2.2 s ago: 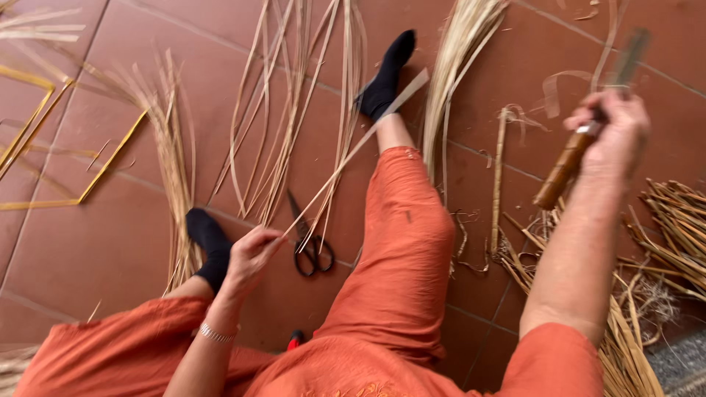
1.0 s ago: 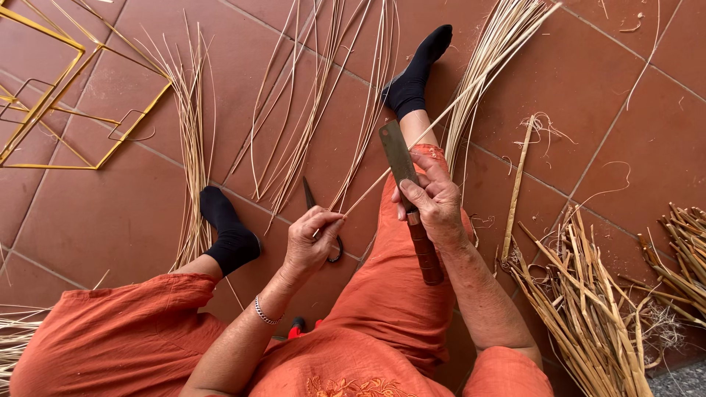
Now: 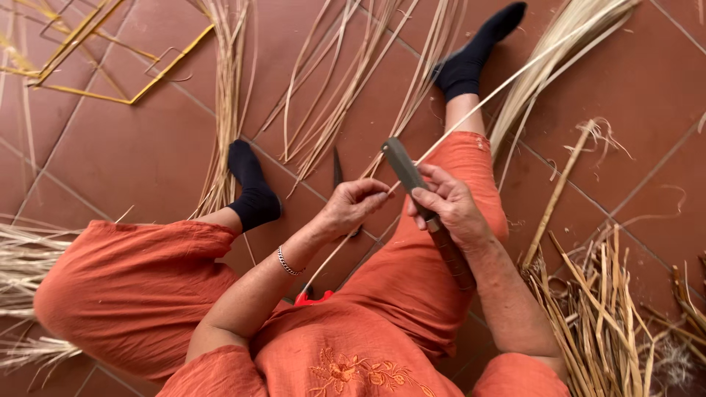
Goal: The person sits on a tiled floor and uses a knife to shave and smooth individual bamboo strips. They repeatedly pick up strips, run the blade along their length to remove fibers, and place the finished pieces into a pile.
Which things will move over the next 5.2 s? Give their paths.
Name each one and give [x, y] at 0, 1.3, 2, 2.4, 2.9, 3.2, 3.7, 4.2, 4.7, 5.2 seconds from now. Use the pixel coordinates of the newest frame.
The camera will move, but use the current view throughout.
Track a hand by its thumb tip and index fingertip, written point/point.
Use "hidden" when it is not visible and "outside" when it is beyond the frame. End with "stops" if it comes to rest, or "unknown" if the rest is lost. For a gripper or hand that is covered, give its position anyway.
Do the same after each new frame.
knife with wooden handle: [428, 213] [479, 149] [476, 152] [474, 149] [473, 151] [471, 150] [471, 150] [471, 154] [476, 160] [440, 149]
thin bamboo strip: hidden hidden hidden hidden hidden hidden hidden [364, 82] [372, 96] [373, 104]
loose bunch of bamboo strips: [355, 83] [355, 83] [338, 65] [363, 80] [354, 82] [353, 85] [342, 85] [335, 76] stops
left hand: [384, 199]/[390, 197] [347, 130]/[338, 121] [319, 121]/[320, 121] [345, 137]/[329, 130] [335, 126]/[335, 128] [336, 126]/[334, 128] [332, 129]/[332, 124] [334, 139]/[333, 140] [343, 150]/[343, 148] [349, 150]/[349, 150]
right hand: [418, 190]/[408, 166] [486, 122]/[486, 105] [482, 126]/[482, 108] [481, 123]/[480, 106] [479, 125]/[479, 108] [478, 124]/[478, 109] [478, 125]/[478, 108] [478, 127]/[479, 111] [483, 130]/[483, 113] [434, 118]/[423, 102]

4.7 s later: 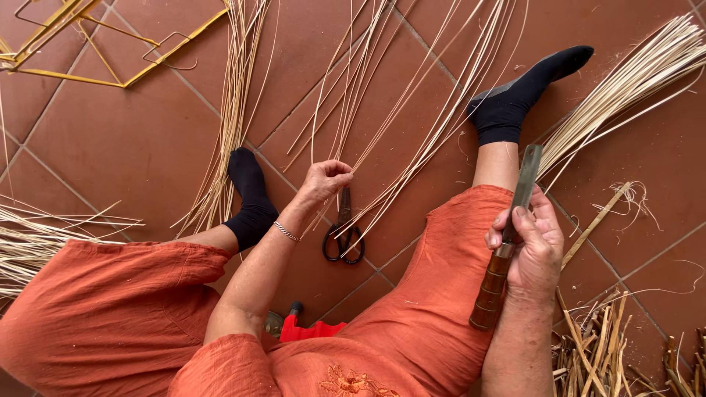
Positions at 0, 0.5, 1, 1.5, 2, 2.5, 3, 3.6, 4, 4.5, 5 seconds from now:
knife with wooden handle: [507, 239] [468, 218] [419, 182] [429, 221] [406, 286] [412, 291] [366, 322] [354, 333] [349, 337] [352, 340] [356, 349]
thin bamboo strip: [392, 119] [394, 137] [387, 144] [401, 170] [393, 221] [398, 234] [380, 238] [371, 243] [367, 249] [368, 255] [374, 250]
left hand: [351, 175]/[352, 173] [360, 186]/[359, 184] [354, 188]/[352, 187] [339, 198]/[350, 198] [331, 262]/[337, 256] [303, 299]/[300, 293] [331, 284]/[339, 279] [320, 303]/[329, 293] [315, 309]/[326, 300] [315, 322]/[325, 312] [319, 343]/[326, 324]
right hand: [521, 208]/[525, 185] [467, 184]/[456, 156] [409, 149]/[402, 130] [424, 187]/[420, 155] [398, 259]/[388, 218] [402, 266]/[399, 226] [349, 300]/[341, 276] [335, 316]/[330, 296] [332, 322]/[327, 301] [335, 324]/[330, 305] [339, 335]/[330, 312]

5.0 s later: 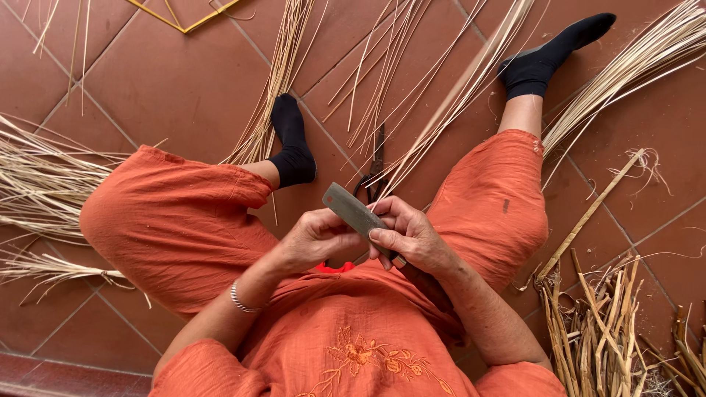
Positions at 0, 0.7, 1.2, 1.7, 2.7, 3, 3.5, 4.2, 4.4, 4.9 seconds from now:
knife with wooden handle: [388, 247] [475, 272] [547, 310] [481, 256] [495, 250] [522, 249] [500, 250] [556, 250] [559, 245] [481, 256]
thin bamboo strip: [414, 157] [411, 66] [368, 191] [394, 229] [373, 237] [369, 238] [362, 238] [359, 244] [355, 242] [367, 224]
left hand: [354, 241]/[362, 226] [425, 151]/[424, 147] [467, 182]/[463, 179] [462, 219]/[463, 214] [436, 228]/[440, 228] [423, 229]/[427, 231] [420, 231]/[425, 232] [401, 235]/[406, 235] [398, 233]/[403, 234] [422, 215]/[425, 215]
right hand: [375, 231]/[367, 214] [455, 264]/[452, 245] [545, 282]/[584, 247] [483, 231]/[484, 215] [497, 226]/[499, 218] [528, 223]/[527, 216] [506, 224]/[507, 218] [567, 223]/[567, 216] [578, 219]/[580, 211] [482, 233]/[479, 206]

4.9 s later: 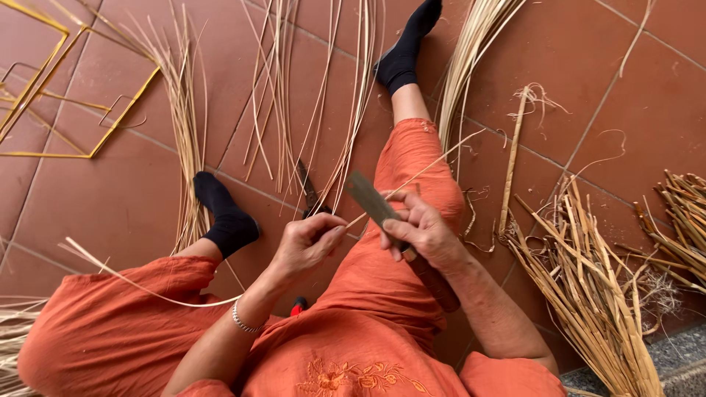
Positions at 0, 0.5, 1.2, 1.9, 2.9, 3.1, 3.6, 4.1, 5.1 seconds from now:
knife with wooden handle: [404, 243] [441, 218] [390, 241] [456, 207] [575, 187] [591, 188] [534, 174] [432, 149] [416, 152]
thin bamboo strip: [292, 262] [383, 203] [378, 208] [379, 212] [395, 197] [403, 189] hidden hidden hidden
left hand: [340, 230]/[346, 229] [328, 234]/[330, 232] [343, 236]/[348, 237] [330, 239]/[334, 240] [296, 226]/[299, 224] [292, 213]/[295, 210] [116, 86]/[123, 90] [291, 59]/[283, 57] [303, 147]/[302, 146]
right hand: [392, 223]/[384, 200] [435, 194]/[430, 174] [382, 222]/[379, 211] [454, 184]/[456, 173] [590, 155]/[594, 145] [610, 158]/[614, 148] [550, 144]/[545, 139] [438, 117]/[433, 109] [414, 124]/[415, 117]

